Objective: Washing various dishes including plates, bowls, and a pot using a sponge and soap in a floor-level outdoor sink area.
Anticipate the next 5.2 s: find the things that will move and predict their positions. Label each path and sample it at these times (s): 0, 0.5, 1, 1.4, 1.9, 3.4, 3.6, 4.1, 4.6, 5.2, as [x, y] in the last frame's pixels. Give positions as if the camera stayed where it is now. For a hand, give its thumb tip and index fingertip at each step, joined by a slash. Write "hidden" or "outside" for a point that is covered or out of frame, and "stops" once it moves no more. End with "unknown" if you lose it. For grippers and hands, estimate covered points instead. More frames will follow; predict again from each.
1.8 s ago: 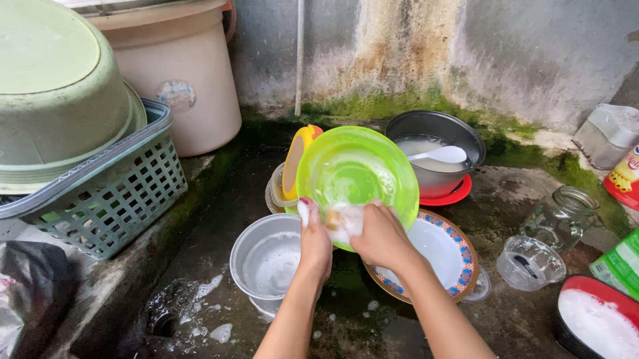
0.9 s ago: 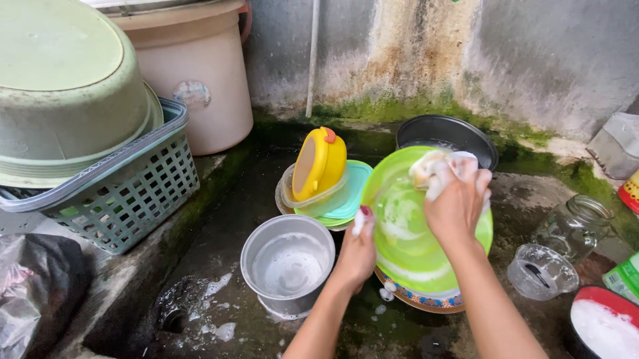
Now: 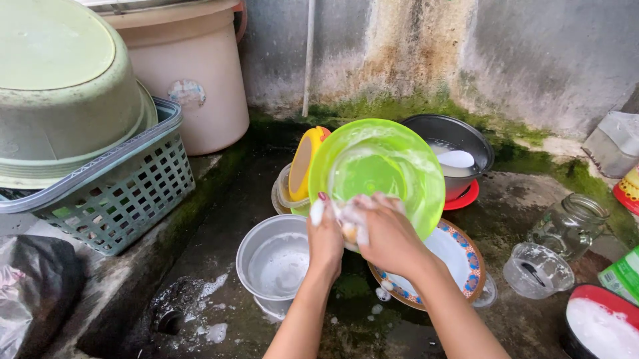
lime green plastic bowl: [376, 182] [374, 187] [409, 206] [432, 216] [371, 180] [372, 181] [381, 184] [387, 191] [382, 212] [376, 205]
soapy yellow-orange sponge: [350, 223] [397, 208] [429, 175] [385, 173] [348, 219] [356, 215] [346, 225] [357, 168] [426, 172] [431, 189]
left hand: [323, 196]/[342, 201] [322, 197]/[335, 196] [352, 204]/[363, 207] [365, 214]/[367, 203] [316, 197]/[327, 196] [381, 227]/[390, 231] [379, 230]/[386, 236] [382, 244]/[383, 251] [388, 259]/[400, 276] [381, 251]/[395, 252]
right hand: [365, 233]/[347, 212] [401, 220]/[391, 216] [432, 189]/[427, 179] [396, 189]/[391, 178] [362, 238]/[353, 219] [361, 249]/[355, 227] [348, 261]/[343, 233] [359, 201]/[352, 171] [431, 164]/[424, 158] [434, 181]/[429, 170]

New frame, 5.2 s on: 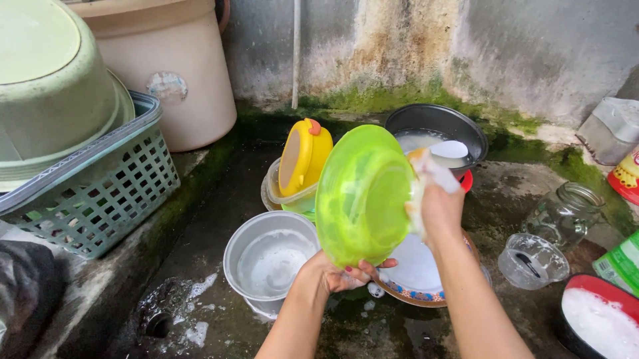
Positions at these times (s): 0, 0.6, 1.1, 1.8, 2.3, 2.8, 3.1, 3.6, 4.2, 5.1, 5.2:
lime green plastic bowl: [365, 197] [357, 181] [365, 182] [348, 189] [367, 189] [359, 189] [380, 197] [374, 193] [367, 192] [381, 204] [383, 210]
soapy yellow-orange sponge: [420, 179] [314, 199] [340, 161] [415, 176] [434, 187] [413, 190] [345, 191] [335, 197] [429, 178] [427, 153] [403, 146]
left hand: [372, 244]/[386, 244] [360, 229]/[372, 230] [371, 231]/[375, 239] [374, 232]/[395, 228] [297, 188]/[356, 187] [317, 193]/[344, 181] [330, 203]/[353, 194] [315, 197]/[340, 184] [309, 189]/[331, 184] [362, 204]/[362, 199] [374, 209]/[370, 200]
right hand: [423, 171]/[418, 160] [323, 225]/[320, 211] [337, 189]/[337, 166] [412, 176]/[410, 163] [432, 183]/[432, 172] [401, 199]/[416, 186] [340, 214]/[345, 188] [336, 225]/[333, 196] [426, 198]/[439, 181] [429, 160]/[434, 150] [407, 160]/[410, 145]

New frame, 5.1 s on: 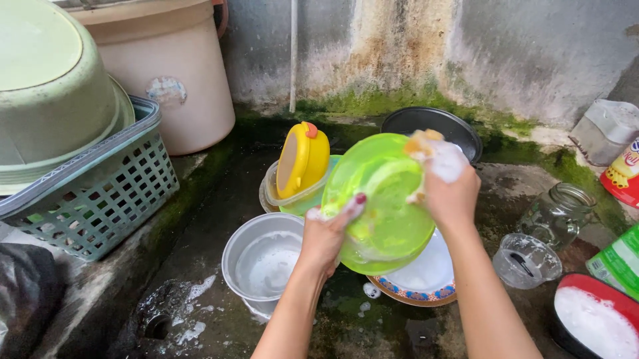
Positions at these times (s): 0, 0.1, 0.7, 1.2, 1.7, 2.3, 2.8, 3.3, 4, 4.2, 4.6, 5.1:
lime green plastic bowl: [379, 203] [382, 210] [391, 219] [371, 206] [374, 193] [379, 201] [356, 185] [353, 173] [359, 189] [364, 201] [383, 219] [391, 215]
soapy yellow-orange sponge: [425, 153] [402, 146] [345, 184] [413, 149] [445, 175] [443, 160] [395, 191] [326, 205] [426, 163] [431, 159] [404, 155] [332, 188]
left hand: [361, 204]/[362, 199] [372, 208]/[369, 200] [368, 227]/[365, 208] [361, 210]/[354, 197] [348, 206]/[343, 194] [315, 190]/[337, 187] [303, 199]/[327, 189] [301, 193]/[329, 184] [299, 191]/[323, 190] [310, 190]/[326, 201] [331, 196]/[341, 216] [302, 203]/[336, 195]
right hand: [427, 160]/[432, 150] [405, 159]/[408, 145] [353, 210]/[344, 189] [413, 160]/[415, 143] [447, 175]/[457, 171] [440, 174]/[448, 167] [382, 215]/[390, 192] [335, 238]/[323, 218] [423, 183]/[437, 167] [431, 179]/[440, 163] [409, 181]/[404, 157] [330, 224]/[332, 203]

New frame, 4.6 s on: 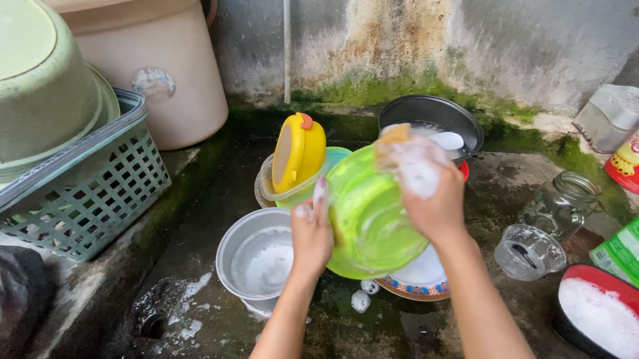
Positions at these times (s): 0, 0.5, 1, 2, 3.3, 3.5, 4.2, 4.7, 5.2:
lime green plastic bowl: [377, 211] [385, 207] [364, 213] [343, 172] [363, 197] [368, 186] [373, 208] [349, 187] [343, 174]
soapy yellow-orange sponge: [397, 146] [324, 181] [398, 149] [322, 194] [381, 154] [329, 185] [349, 143] [419, 158] [391, 178]
left hand: [324, 189]/[335, 210] [294, 197]/[328, 187] [301, 196]/[329, 202] [305, 202]/[322, 186] [300, 188]/[327, 189] [293, 188]/[325, 184] [306, 193]/[327, 206] [284, 191]/[310, 189] [289, 193]/[311, 178]
right hand: [403, 172]/[398, 148] [322, 218]/[323, 196] [400, 159]/[404, 147] [322, 223]/[315, 197] [377, 192]/[379, 165] [335, 220]/[329, 199] [347, 167]/[347, 148] [418, 167]/[433, 169] [377, 201]/[389, 177]

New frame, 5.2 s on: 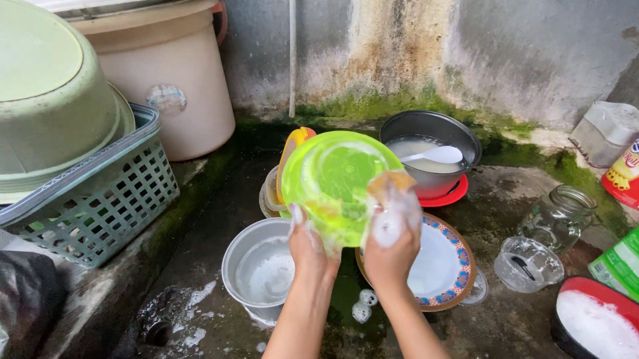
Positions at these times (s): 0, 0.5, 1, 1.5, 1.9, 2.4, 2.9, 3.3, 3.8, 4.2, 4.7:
lime green plastic bowl: [344, 187] [354, 170] [368, 177] [379, 191] [382, 202] [391, 218] [390, 215] [385, 226] [359, 196] [382, 177] [383, 178]
soapy yellow-orange sponge: [391, 191] [343, 193] [436, 165] [445, 160] [437, 158] [367, 160] [341, 176] [371, 156] [418, 182] [398, 216] [403, 246]
left hand: [293, 205]/[314, 191] [318, 196]/[335, 187] [320, 196]/[339, 188] [322, 184]/[338, 178] [329, 190]/[339, 182] [344, 206]/[352, 195] [330, 200]/[352, 196] [340, 197]/[351, 207] [315, 196]/[330, 195] [369, 214]/[366, 196] [394, 233]/[396, 217]
right hand: [377, 213]/[389, 191] [343, 226]/[342, 195] [430, 182]/[446, 180] [448, 172]/[456, 171] [441, 172]/[459, 174] [372, 191]/[366, 170] [343, 213]/[346, 186] [371, 180]/[374, 157] [419, 182]/[422, 183] [399, 204]/[388, 205] [417, 195]/[392, 181]

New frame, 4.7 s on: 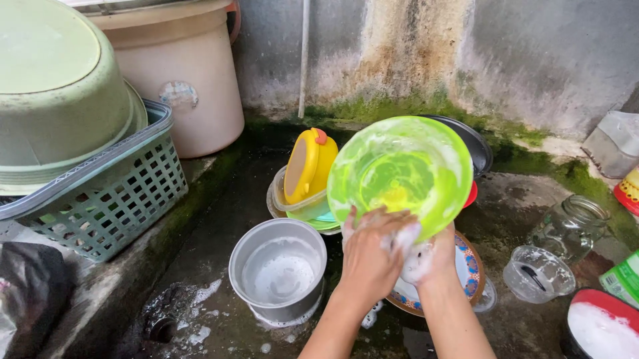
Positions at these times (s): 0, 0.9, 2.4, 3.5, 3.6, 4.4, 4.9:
lime green plastic bowl: [400, 179] [383, 185] [392, 201] [372, 198] [369, 197] [376, 198] [382, 203]
soapy yellow-orange sponge: [417, 249] [426, 247] [387, 235] [351, 234] [351, 233] [457, 233] [457, 244]
left hand: [411, 236]/[413, 220] [337, 207]/[323, 191] [326, 201]/[347, 197] [315, 202]/[328, 193] [313, 200]/[325, 190] [325, 202]/[331, 193] [332, 206]/[331, 195]
right hand: [435, 198]/[408, 183] [433, 208]/[419, 196] [390, 244]/[392, 228] [353, 243]/[348, 229] [353, 243]/[348, 231] [471, 211]/[457, 201] [446, 220]/[445, 216]

